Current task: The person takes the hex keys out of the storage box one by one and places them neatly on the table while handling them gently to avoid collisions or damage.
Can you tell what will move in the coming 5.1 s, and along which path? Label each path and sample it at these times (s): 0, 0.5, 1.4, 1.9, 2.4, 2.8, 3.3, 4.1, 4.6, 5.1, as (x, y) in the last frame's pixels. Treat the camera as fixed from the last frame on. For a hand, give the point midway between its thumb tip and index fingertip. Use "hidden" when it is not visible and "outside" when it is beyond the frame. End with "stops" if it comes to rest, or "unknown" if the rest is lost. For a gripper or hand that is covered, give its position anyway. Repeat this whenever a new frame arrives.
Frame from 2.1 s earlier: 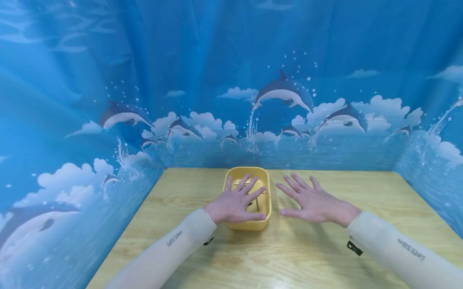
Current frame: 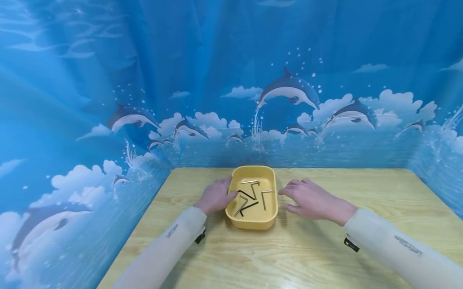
black hex key: (246, 194) (246, 194) (246, 194) (246, 194) (244, 193) (244, 194) (248, 191) (259, 187) (280, 187) (290, 189)
right hand: (281, 201) (266, 198) (246, 191) (245, 191) (246, 191) (249, 192) (251, 191) (261, 189) (283, 190) (292, 192)

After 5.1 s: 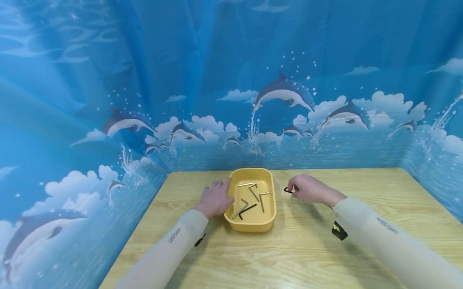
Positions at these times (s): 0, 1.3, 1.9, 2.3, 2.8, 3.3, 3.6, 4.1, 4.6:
black hex key: (288, 190) (286, 195) (285, 200) (283, 198) stops
right hand: (289, 193) (295, 200) (288, 201) (286, 199) (285, 198) (282, 186) (270, 182) (248, 189) (243, 196)

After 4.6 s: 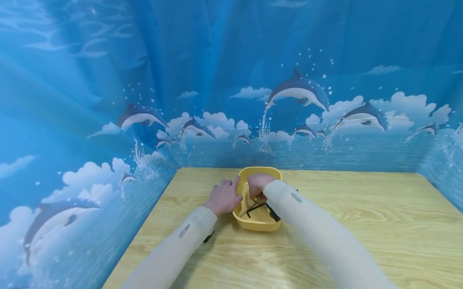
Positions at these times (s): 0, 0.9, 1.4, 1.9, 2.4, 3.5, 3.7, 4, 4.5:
large silver hex key: (250, 208) (250, 205) (253, 196) (258, 189) (280, 189) (304, 210) (307, 212) stops
right hand: (252, 194) (251, 193) (256, 187) (265, 179) (290, 179) (310, 202) (311, 204) (312, 206) (312, 207)

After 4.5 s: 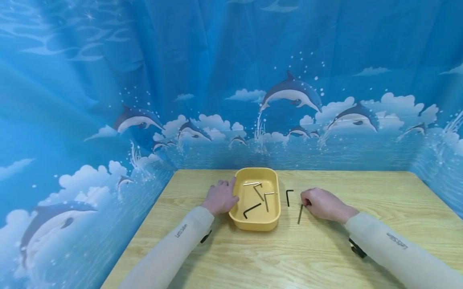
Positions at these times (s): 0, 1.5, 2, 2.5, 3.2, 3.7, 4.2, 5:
large silver hex key: (301, 213) (298, 200) (297, 198) stops
right hand: (307, 207) (302, 205) (300, 201) (299, 201) (298, 200) (299, 195) (284, 186) (252, 181)

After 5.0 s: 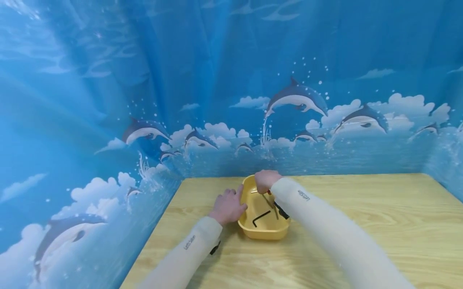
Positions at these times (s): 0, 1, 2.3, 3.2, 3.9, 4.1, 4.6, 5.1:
silver hex key: hidden hidden (268, 194) (307, 198) (323, 206) (324, 207) (320, 204) (319, 202)
right hand: (259, 187) (265, 199) (269, 196) (310, 198) (325, 210) (325, 209) (324, 208) (322, 206)

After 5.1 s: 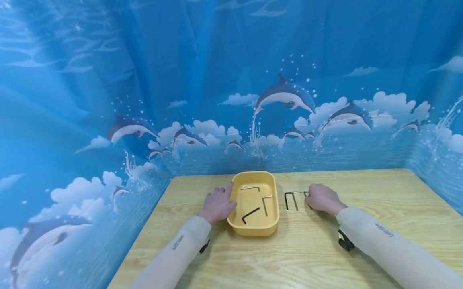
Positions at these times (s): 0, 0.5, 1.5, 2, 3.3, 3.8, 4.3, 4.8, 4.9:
right hand: (310, 203) (310, 202) (310, 202) (302, 197) (242, 192) (244, 198) (242, 188) (249, 190) (249, 190)

